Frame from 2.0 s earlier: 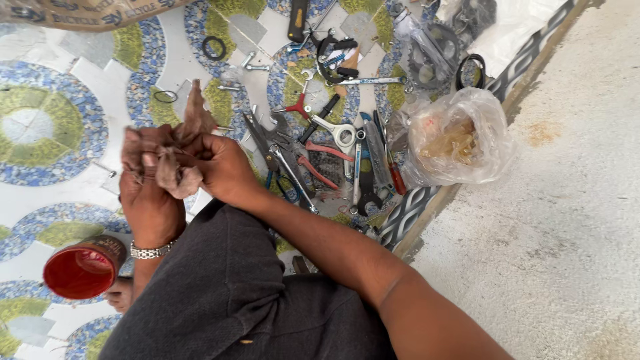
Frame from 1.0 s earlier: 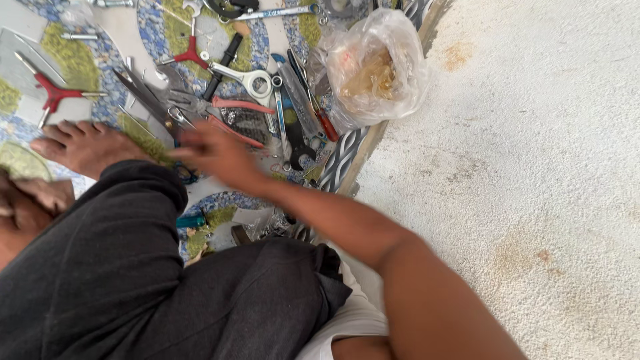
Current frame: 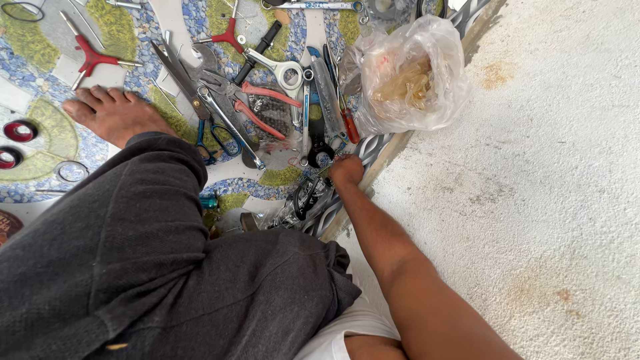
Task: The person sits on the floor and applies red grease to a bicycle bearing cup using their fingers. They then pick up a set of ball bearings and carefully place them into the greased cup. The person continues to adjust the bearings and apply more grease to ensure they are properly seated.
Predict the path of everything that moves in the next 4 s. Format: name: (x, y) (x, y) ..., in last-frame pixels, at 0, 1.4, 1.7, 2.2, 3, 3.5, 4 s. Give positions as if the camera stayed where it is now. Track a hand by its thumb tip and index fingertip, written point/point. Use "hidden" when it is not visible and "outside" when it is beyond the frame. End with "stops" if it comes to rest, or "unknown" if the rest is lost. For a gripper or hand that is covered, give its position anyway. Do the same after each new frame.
small clear plastic bag: (335, 162) (35, 68) (42, 66) (92, 109) (74, 113) stops
bunch of steel ball bearings: hidden (87, 92) (96, 97) (111, 106) (100, 112) (111, 109) (112, 106)
left hand: (118, 76)/(81, 50) (53, 81)/(63, 86) (83, 91)/(78, 91) (132, 116)/(97, 89) (99, 107)/(83, 90) (96, 103)/(81, 101) (112, 114)/(80, 91)
right hand: (334, 147)/(342, 150) (74, 65)/(61, 65) (57, 59)/(46, 73) (59, 64)/(38, 71) (47, 77)/(29, 82) (53, 74)/(33, 84) (60, 72)/(47, 79)

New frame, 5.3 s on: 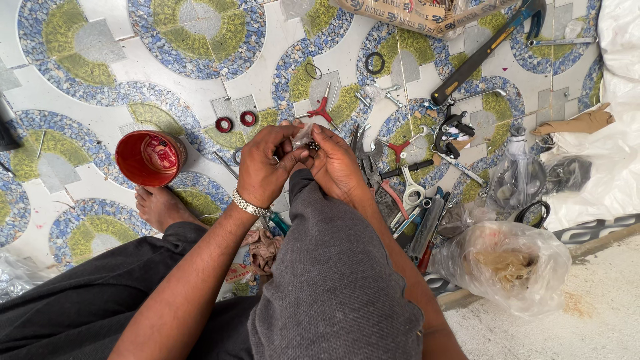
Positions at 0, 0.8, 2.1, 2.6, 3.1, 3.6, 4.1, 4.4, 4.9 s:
small clear plastic bag: (302, 136) (272, 126) (266, 196) stops
bunch of steel ball bearings: (312, 146) (316, 141) (368, 131) (384, 43) (337, 90) (295, 132) (256, 170) (254, 172) (273, 160)
black bearing cup with red grease: (224, 124) (224, 124) (233, 118) (230, 228) (202, 226) (175, 223) (175, 223) (174, 227) (167, 231)
left hand: (309, 151)/(301, 126) (291, 125)/(284, 120) (250, 114)/(238, 97) (264, 216)/(243, 170) (241, 226)/(210, 177) (182, 219)/(192, 175) (175, 208)/(208, 181) (177, 206)/(208, 193) (181, 201)/(208, 197)
right hand: (311, 110)/(293, 109) (317, 111)/(298, 112) (366, 113)/(362, 107) (369, 13)/(347, 35) (264, 176)/(255, 167) (238, 177)/(233, 161) (238, 184)/(233, 171) (237, 186)/(231, 174) (257, 170)/(251, 162)

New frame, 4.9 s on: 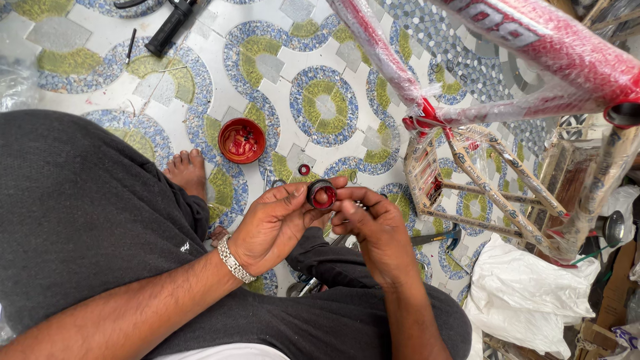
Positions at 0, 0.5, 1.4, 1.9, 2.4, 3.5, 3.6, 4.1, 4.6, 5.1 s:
bunch of steel ball bearings: (359, 205) (360, 225) (357, 220) (349, 221) (350, 221) (345, 222) stops
black bearing cup with red grease: (321, 195) (307, 205) (319, 220) (321, 220) (322, 220) stops
left hand: (301, 185)/(320, 195) (289, 198)/(308, 209) (301, 212)/(316, 220) (305, 210)/(319, 223) (306, 210)/(321, 222) (307, 206)/(324, 223) (306, 205)/(325, 222) (307, 211)/(324, 221) stops
right hand: (350, 203)/(339, 197) (361, 203)/(350, 211) (340, 219)/(336, 212) (335, 220)/(330, 211) (335, 219)/(331, 212) (333, 220)/(328, 211) (334, 220)/(329, 211) stops

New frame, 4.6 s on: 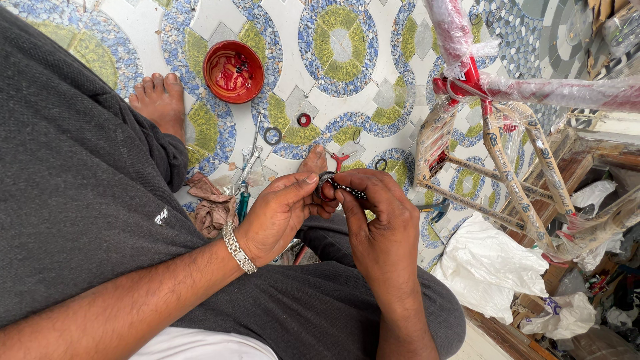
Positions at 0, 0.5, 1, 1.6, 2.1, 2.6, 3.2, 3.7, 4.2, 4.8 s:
bunch of steel ball bearings: (354, 192) (355, 193) (354, 194) (354, 195) (358, 194) (352, 194) (375, 201) (366, 192) (364, 192) (359, 192)
left hand: (311, 175)/(329, 191) (312, 173)/(328, 193) (311, 173)/(327, 186) (309, 168)/(329, 185) (308, 165)/(329, 175) (308, 175)/(328, 189) (309, 172)/(328, 184) (310, 175)/(325, 187) stops
right hand: (342, 190)/(341, 177) (341, 191)/(340, 177) (340, 191)/(339, 179) (339, 193)/(338, 179) (341, 191)/(342, 177) (340, 192)/(337, 177) (375, 187)/(371, 174) (345, 192)/(349, 177) (341, 193)/(345, 178) (336, 193)/(341, 178)

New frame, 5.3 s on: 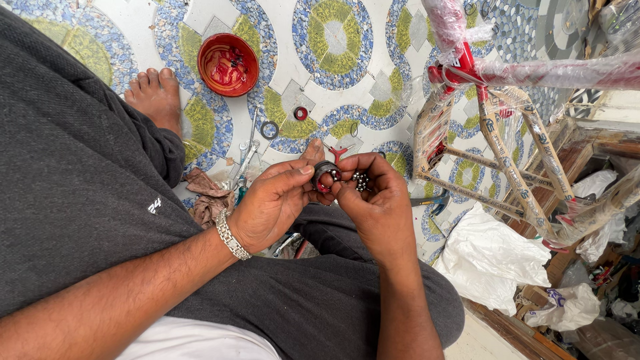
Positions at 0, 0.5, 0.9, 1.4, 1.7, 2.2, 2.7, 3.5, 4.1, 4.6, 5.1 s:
bunch of steel ball bearings: (360, 181) (360, 180) (362, 180) (362, 177) (362, 172) (365, 175) (363, 178) (387, 177) (365, 189) stops
left hand: (306, 168)/(320, 176) (309, 169)/(329, 169) (311, 169)/(329, 176) (311, 166)/(333, 169) (312, 164)/(328, 167) (316, 165)/(332, 170) (314, 164)/(332, 166) (304, 161)/(325, 150) (303, 163)/(329, 158) (309, 165)/(331, 170) (309, 165)/(333, 170)
right hand: (338, 183)/(342, 168) (340, 185)/(345, 169) (341, 184)/(346, 169) (343, 177)/(346, 167) (339, 172)/(345, 163) (336, 175)/(345, 165) (331, 177)/(342, 166) (377, 179)/(373, 164) (346, 191)/(344, 177) (337, 187)/(337, 173) (340, 187)/(339, 175)

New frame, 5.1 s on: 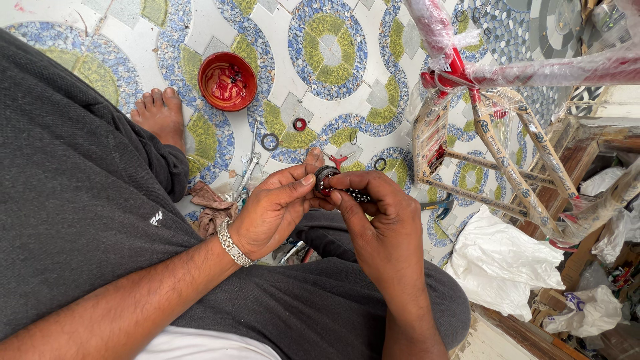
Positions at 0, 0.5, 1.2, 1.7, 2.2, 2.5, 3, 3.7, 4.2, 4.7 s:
bunch of steel ball bearings: (358, 195) (354, 211) (393, 204) (386, 202) (381, 201) (380, 201) (379, 201) (367, 209) (378, 210) hidden
left hand: (308, 173)/(331, 177) (309, 176)/(330, 174) (297, 170)/(322, 168) (296, 177)/(318, 178) (297, 177)/(322, 180) (299, 178)/(325, 179) (299, 180)/(328, 176) (306, 187)/(329, 183) (308, 186)/(332, 179) (309, 181)/(330, 177)
right hand: (338, 193)/(336, 181) (335, 212)/(329, 181) (371, 200)/(378, 171) (367, 195)/(371, 171) (363, 195)/(365, 170) (362, 195)/(365, 170) (360, 196)/(363, 170) (344, 213)/(346, 199) (349, 213)/(349, 199) (341, 224)/(335, 195)

